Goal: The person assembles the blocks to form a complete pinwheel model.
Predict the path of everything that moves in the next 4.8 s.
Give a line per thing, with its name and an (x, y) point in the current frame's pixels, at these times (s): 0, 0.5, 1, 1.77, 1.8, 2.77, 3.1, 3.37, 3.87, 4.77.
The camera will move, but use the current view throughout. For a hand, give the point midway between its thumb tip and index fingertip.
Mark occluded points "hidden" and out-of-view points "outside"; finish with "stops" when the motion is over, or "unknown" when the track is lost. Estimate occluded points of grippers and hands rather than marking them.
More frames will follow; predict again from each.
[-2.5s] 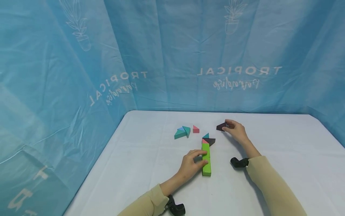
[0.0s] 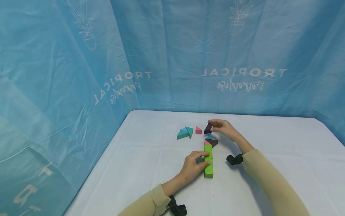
right hand: (205, 125) (204, 126) (204, 126) (202, 129) (202, 129) (201, 130) (205, 125) (209, 127) (208, 140) (205, 151)

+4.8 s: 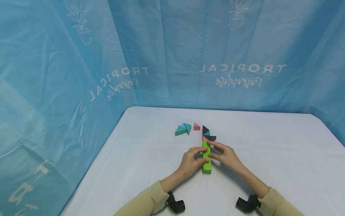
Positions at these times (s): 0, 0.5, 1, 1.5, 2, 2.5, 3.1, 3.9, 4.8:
small pink triangular block: (197, 127) (197, 127) (197, 127) (197, 127) (197, 127) (197, 129) (197, 130) (199, 132) (201, 133)
teal triangular block: (188, 127) (188, 127) (188, 127) (186, 118) stops
left hand: (204, 154) (202, 151) (192, 130) (191, 122) (193, 124) (192, 125) (193, 126) (196, 129) (197, 130)

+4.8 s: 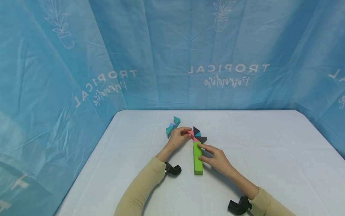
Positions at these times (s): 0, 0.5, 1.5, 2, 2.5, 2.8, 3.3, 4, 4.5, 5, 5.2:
teal triangular block: (169, 130) (169, 130) (170, 131) (170, 131) (167, 130) (165, 129) (168, 128) (180, 130) (184, 131) (185, 135) (186, 135)
left hand: (188, 132) (172, 121) (166, 131) (164, 129) (163, 128) (161, 126) (164, 125) (176, 127) (181, 129) (182, 131) (182, 132)

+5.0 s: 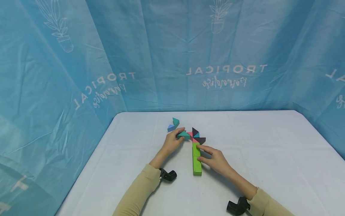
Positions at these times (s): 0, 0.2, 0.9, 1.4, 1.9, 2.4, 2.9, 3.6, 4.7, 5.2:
small light blue triangular block: (171, 128) (171, 128) (171, 128) (171, 128) (171, 128) (171, 128) (171, 128) (171, 127) (173, 129) (179, 133)
left hand: (181, 132) (181, 133) (181, 134) (183, 134) (182, 133) (172, 122) (166, 123) (167, 125) (169, 128) (175, 132)

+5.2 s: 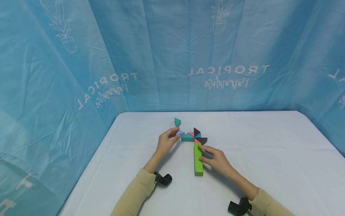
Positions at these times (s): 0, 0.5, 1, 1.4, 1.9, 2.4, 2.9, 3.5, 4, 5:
small light blue triangular block: (181, 133) (186, 144) (186, 148) (185, 147) (185, 147) (188, 146) (189, 145) (190, 144) (187, 147) (168, 148)
left hand: (177, 132) (182, 141) (183, 145) (180, 143) (180, 144) (184, 144) (185, 142) (186, 142) (182, 145) (165, 142)

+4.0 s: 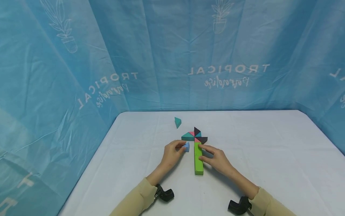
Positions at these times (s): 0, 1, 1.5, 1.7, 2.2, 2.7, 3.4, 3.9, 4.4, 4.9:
small light blue triangular block: (187, 146) (168, 147) (167, 145) (168, 148) (163, 145) (163, 145) (166, 142) (188, 142) stops
left hand: (182, 145) (165, 141) (165, 143) (164, 141) (160, 138) (161, 145) (164, 143) (185, 143) stops

